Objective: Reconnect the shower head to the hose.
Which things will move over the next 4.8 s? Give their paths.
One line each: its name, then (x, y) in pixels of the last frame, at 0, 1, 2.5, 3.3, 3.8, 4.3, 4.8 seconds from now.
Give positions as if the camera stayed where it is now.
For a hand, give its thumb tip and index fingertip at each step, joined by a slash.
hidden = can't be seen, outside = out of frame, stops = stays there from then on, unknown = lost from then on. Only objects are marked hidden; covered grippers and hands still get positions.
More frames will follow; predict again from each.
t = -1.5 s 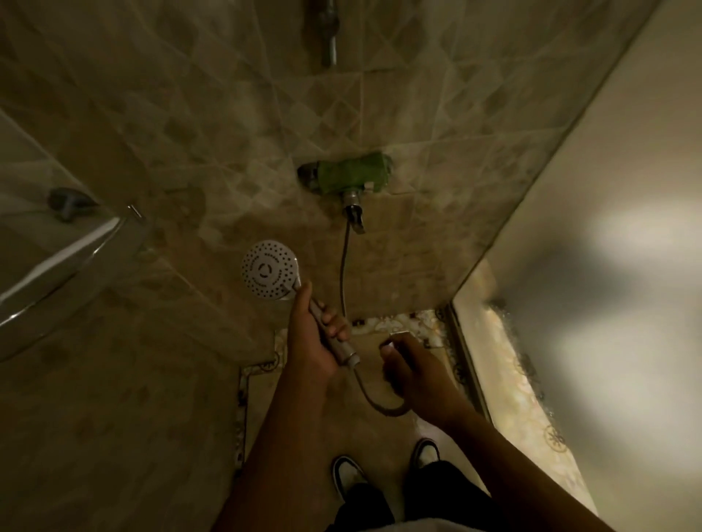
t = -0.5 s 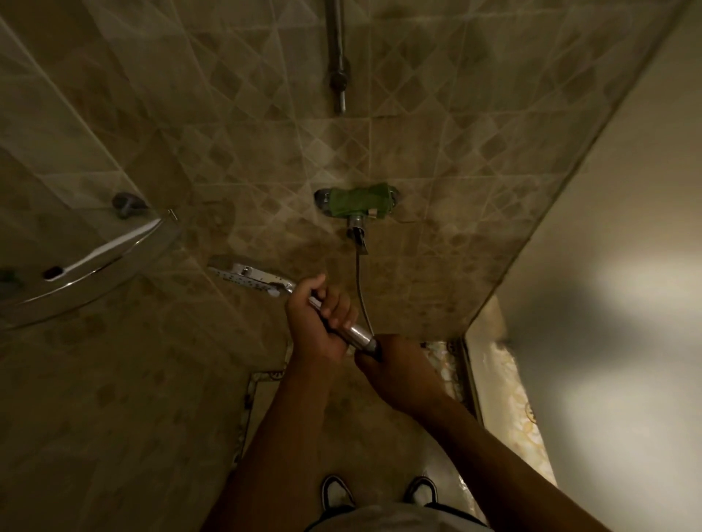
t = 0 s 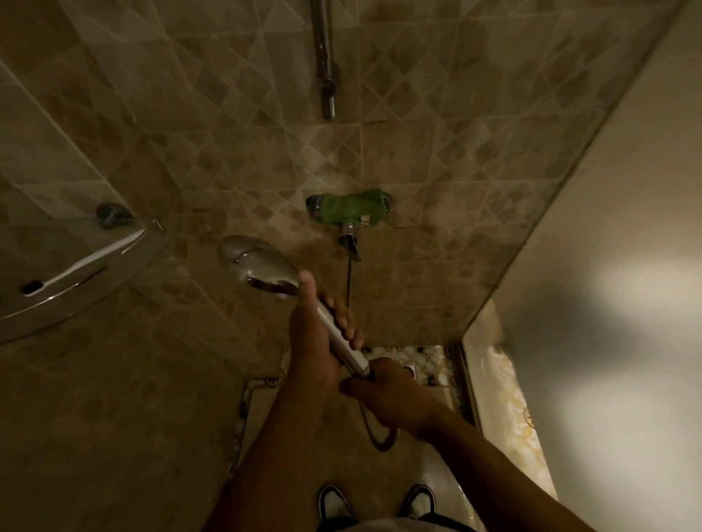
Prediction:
chrome handheld shower head: (294, 290) (323, 264) (305, 264) (315, 260) (310, 260) stops
flexible metal shower hose: (380, 444) (378, 403) (350, 257) (351, 257) (350, 263) (364, 345) (375, 388)
left hand: (319, 271)/(337, 310) (353, 266)/(351, 272) (351, 268)/(342, 276) (353, 264)/(349, 272) (346, 263)/(339, 275) (347, 261)/(346, 267) (341, 264)/(341, 269)
right hand: (344, 383)/(361, 397) (362, 346)/(369, 359) (358, 335)/(359, 341) (359, 336)/(362, 342) (352, 335)/(359, 345) (365, 329)/(368, 327) (355, 330)/(358, 335)

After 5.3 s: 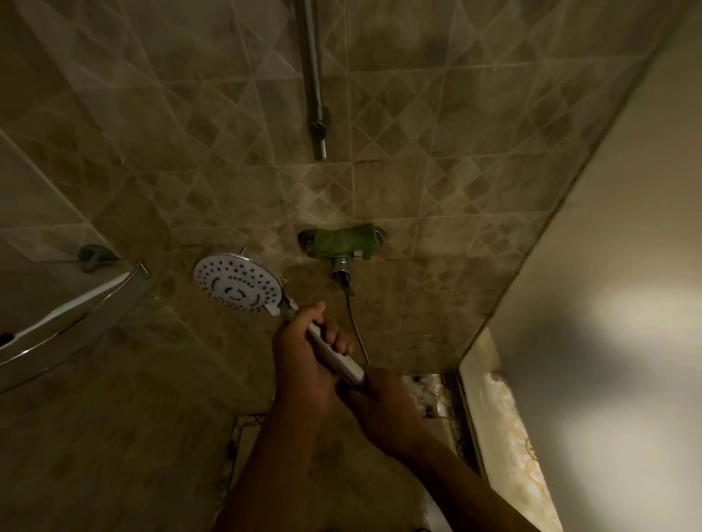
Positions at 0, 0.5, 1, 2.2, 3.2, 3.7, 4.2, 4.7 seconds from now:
chrome handheld shower head: (285, 309) (288, 309) (294, 311) (284, 312) (290, 311) (286, 320) (282, 313) (275, 319)
flexible metal shower hose: (360, 340) (345, 317) (343, 315) (338, 314) (340, 306) (346, 343) (349, 348) (355, 349)
left hand: (328, 307)/(323, 322) (333, 308)/(327, 325) (333, 313)/(325, 326) (327, 308)/(314, 326) (342, 320)/(324, 320) (332, 320)/(319, 328) (316, 320)/(315, 327) (308, 317)/(307, 332)
right hand: (343, 382)/(348, 393) (342, 389)/(352, 409) (337, 391)/(345, 404) (333, 389)/(343, 398) (339, 384)/(343, 396) (337, 387)/(343, 395) (330, 392)/(340, 405) (329, 398)/(339, 409)

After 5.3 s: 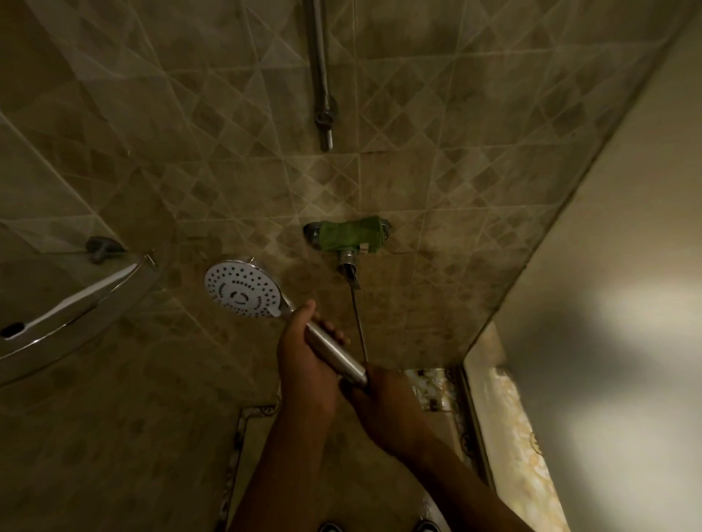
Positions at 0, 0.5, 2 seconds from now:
chrome handheld shower head: (285, 312) (281, 315) (464, 342)
flexible metal shower hose: (362, 338) (359, 340) (422, 400)
left hand: (319, 304)/(323, 315) (327, 310)/(312, 336) (394, 311)/(394, 311)
right hand: (344, 378)/(353, 384) (334, 399)/(349, 408) (443, 353)/(448, 365)

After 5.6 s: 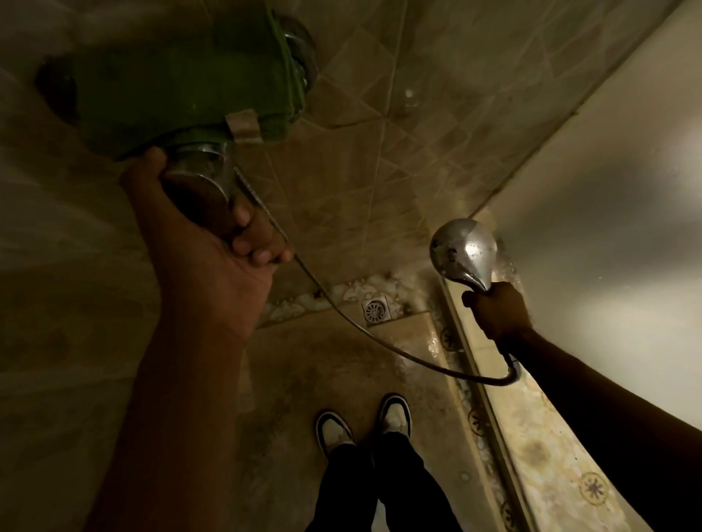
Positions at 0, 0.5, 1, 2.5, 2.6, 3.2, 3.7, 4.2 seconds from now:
chrome handheld shower head: (480, 281) (475, 282) (457, 294) hidden hidden hidden hidden hidden
flexible metal shower hose: (378, 340) (385, 337) (379, 327) (489, 373) (526, 311) hidden hidden hidden
right hand: (466, 297)/(470, 304) (464, 296)/(467, 305) (451, 317)/(460, 302) unknown

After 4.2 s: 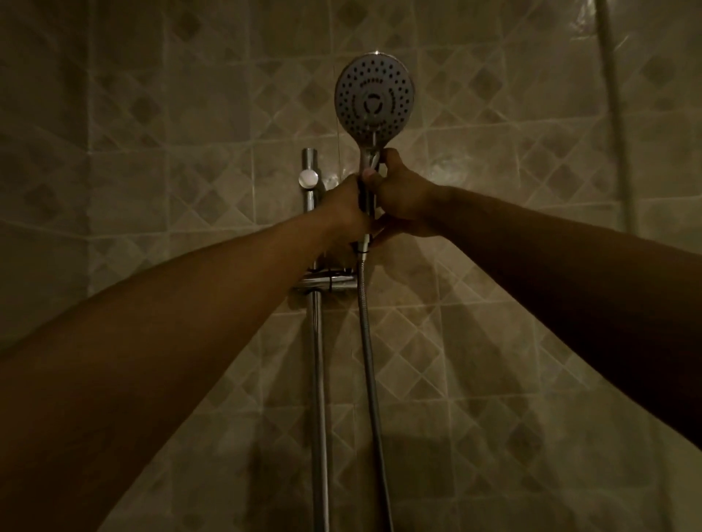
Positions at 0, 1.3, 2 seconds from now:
chrome handheld shower head: (370, 154) (354, 187) (356, 188)
flexible metal shower hose: (373, 406) (359, 409) (358, 422)
left hand: (381, 223)/(368, 188) (322, 243)/(312, 237) (328, 268)/(314, 240)
right hand: (366, 171)/(365, 162) (347, 217)/(353, 199) (338, 266)/(351, 240)

